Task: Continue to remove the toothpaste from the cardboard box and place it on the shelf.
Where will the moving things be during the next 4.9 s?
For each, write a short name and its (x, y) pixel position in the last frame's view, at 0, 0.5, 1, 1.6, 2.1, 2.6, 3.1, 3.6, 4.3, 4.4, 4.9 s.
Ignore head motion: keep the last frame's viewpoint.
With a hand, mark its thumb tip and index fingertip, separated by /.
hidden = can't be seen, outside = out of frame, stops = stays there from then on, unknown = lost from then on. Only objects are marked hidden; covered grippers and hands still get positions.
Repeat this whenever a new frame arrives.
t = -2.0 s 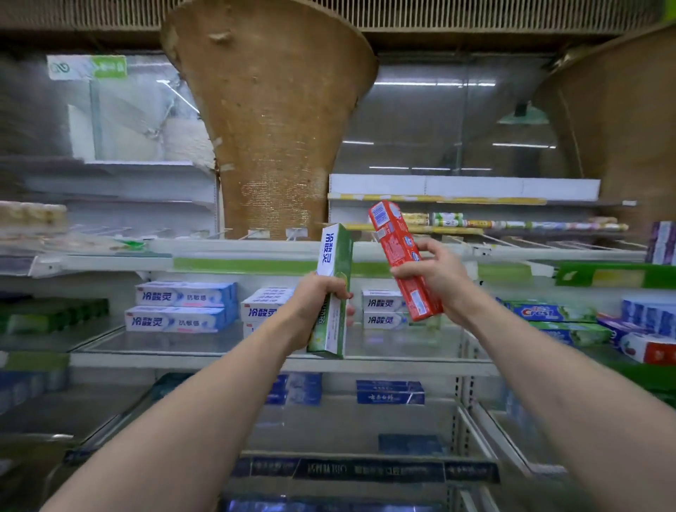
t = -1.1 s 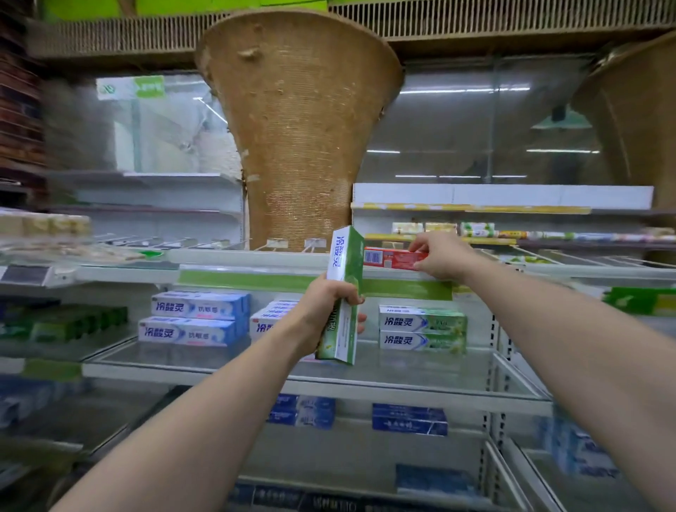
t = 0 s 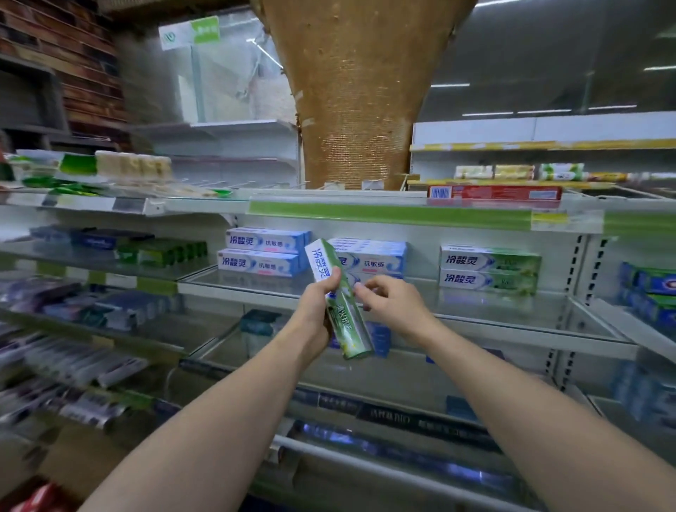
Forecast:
green and white toothpaste box: (339, 299) (387, 283) (456, 291) (495, 284) (489, 284) stops
red toothpaste box: (494, 194) (494, 194) (494, 194) (494, 194) (494, 194) (494, 194) (494, 194) (493, 192) (503, 182) (506, 181) (499, 121)
left hand: (344, 271)/(358, 286) (376, 274)/(376, 280) (422, 280)/(405, 280) (467, 271)/(446, 285) (465, 276)/(444, 280) (466, 259)/(453, 253) (470, 182)/(472, 174) (448, 173)/(445, 178) (460, 172)/(449, 175) (466, 174)/(456, 173) (500, 142)/(489, 154)
right hand: (351, 284)/(358, 297) (403, 317)/(417, 293) (510, 283)/(505, 297) (538, 289)/(542, 291) (526, 292)/(537, 293) (519, 276)/(529, 267) (531, 200)/(525, 200) (543, 180)/(542, 181) (541, 182)/(545, 180) (549, 177)/(556, 174) (492, 171)/(516, 149)

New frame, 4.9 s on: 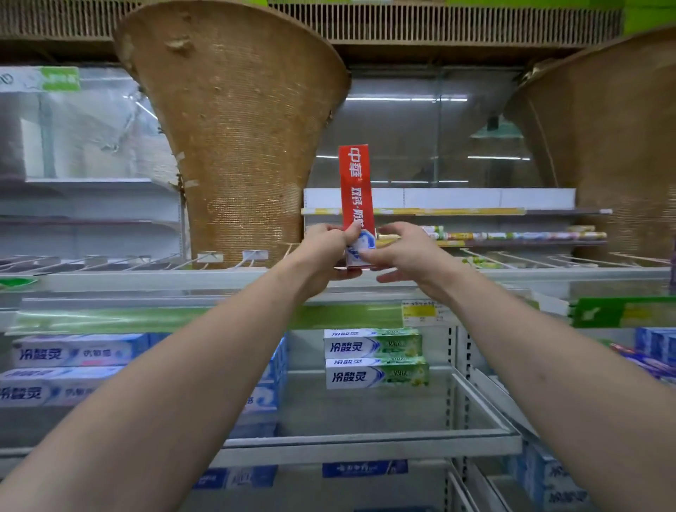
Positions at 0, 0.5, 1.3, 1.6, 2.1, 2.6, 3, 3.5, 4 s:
red toothpaste box: (357, 206) (366, 251) (360, 268) (362, 268) (357, 268) hidden hidden hidden hidden
left hand: (362, 226)/(355, 237) (319, 240)/(313, 236) (340, 234)/(321, 251) (345, 230)/(333, 242) (293, 231)/(277, 216) outside unknown
right hand: (357, 258)/(379, 232) (407, 261)/(408, 249) (400, 258)/(406, 254) (387, 262)/(395, 253) (290, 244)/(301, 222) outside unknown

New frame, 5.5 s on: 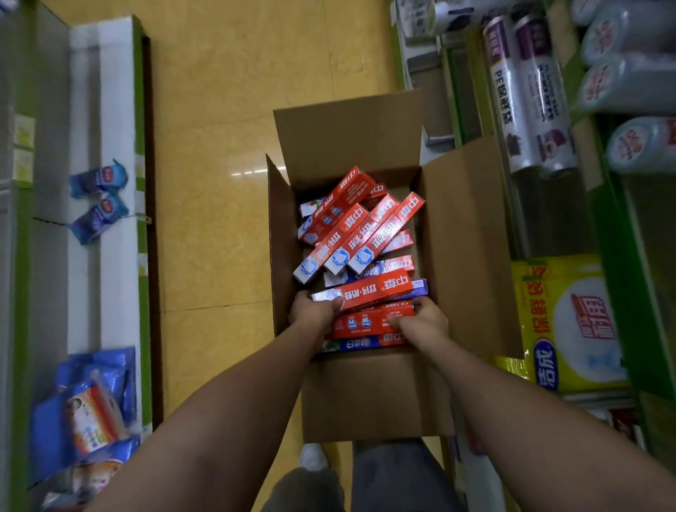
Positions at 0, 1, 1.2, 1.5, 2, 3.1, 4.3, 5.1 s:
red toothpaste box: (362, 290) (302, 235) (215, 174) hidden hidden hidden hidden hidden
red toothpaste box: (370, 321) (368, 359) hidden hidden hidden hidden hidden hidden
left hand: (340, 296)/(313, 294) (249, 303)/(239, 245) unknown
right hand: (385, 315)/(405, 302) (406, 360)/(468, 348) unknown

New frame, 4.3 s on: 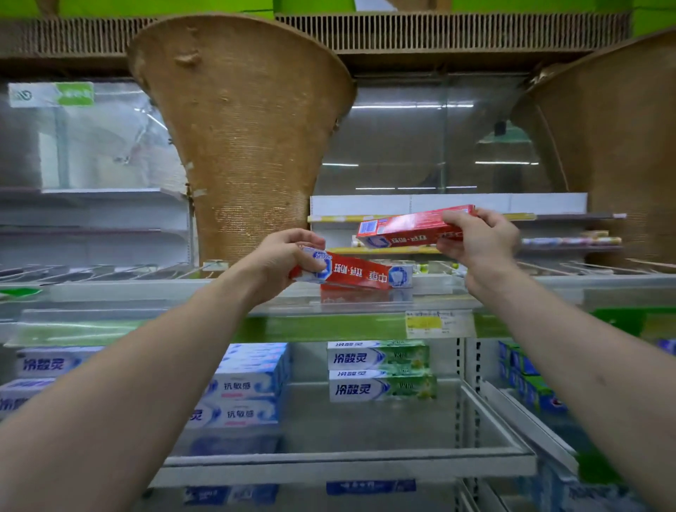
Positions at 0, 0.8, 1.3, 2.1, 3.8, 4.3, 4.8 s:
red toothpaste box: (343, 270) (346, 286) (346, 286) (346, 286) (344, 284) (347, 283) (369, 280)
red toothpaste box: (416, 227) (373, 186) (351, 209) (309, 247) hidden hidden hidden
left hand: (321, 273)/(323, 249) (370, 204)/(362, 190) (335, 210)/(317, 197) (287, 254)/(275, 248) (312, 283)/(305, 256) unknown
right hand: (443, 212)/(458, 213) (372, 195)/(401, 172) (386, 243)/(392, 226) (373, 273)/(360, 262) (373, 279)/(393, 272) (391, 285)/(395, 269) (406, 283)/(415, 273)

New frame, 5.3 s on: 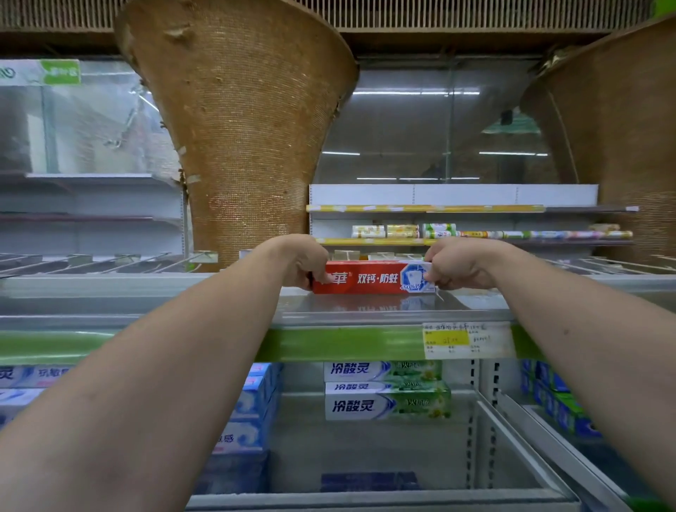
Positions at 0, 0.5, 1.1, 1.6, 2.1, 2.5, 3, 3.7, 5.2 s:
left hand: (326, 277)/(324, 273) (331, 261)/(312, 239) (10, 272)/outside unknown
right hand: (427, 275)/(426, 275) (388, 263)/(405, 233) (57, 299)/(97, 240) outside unknown

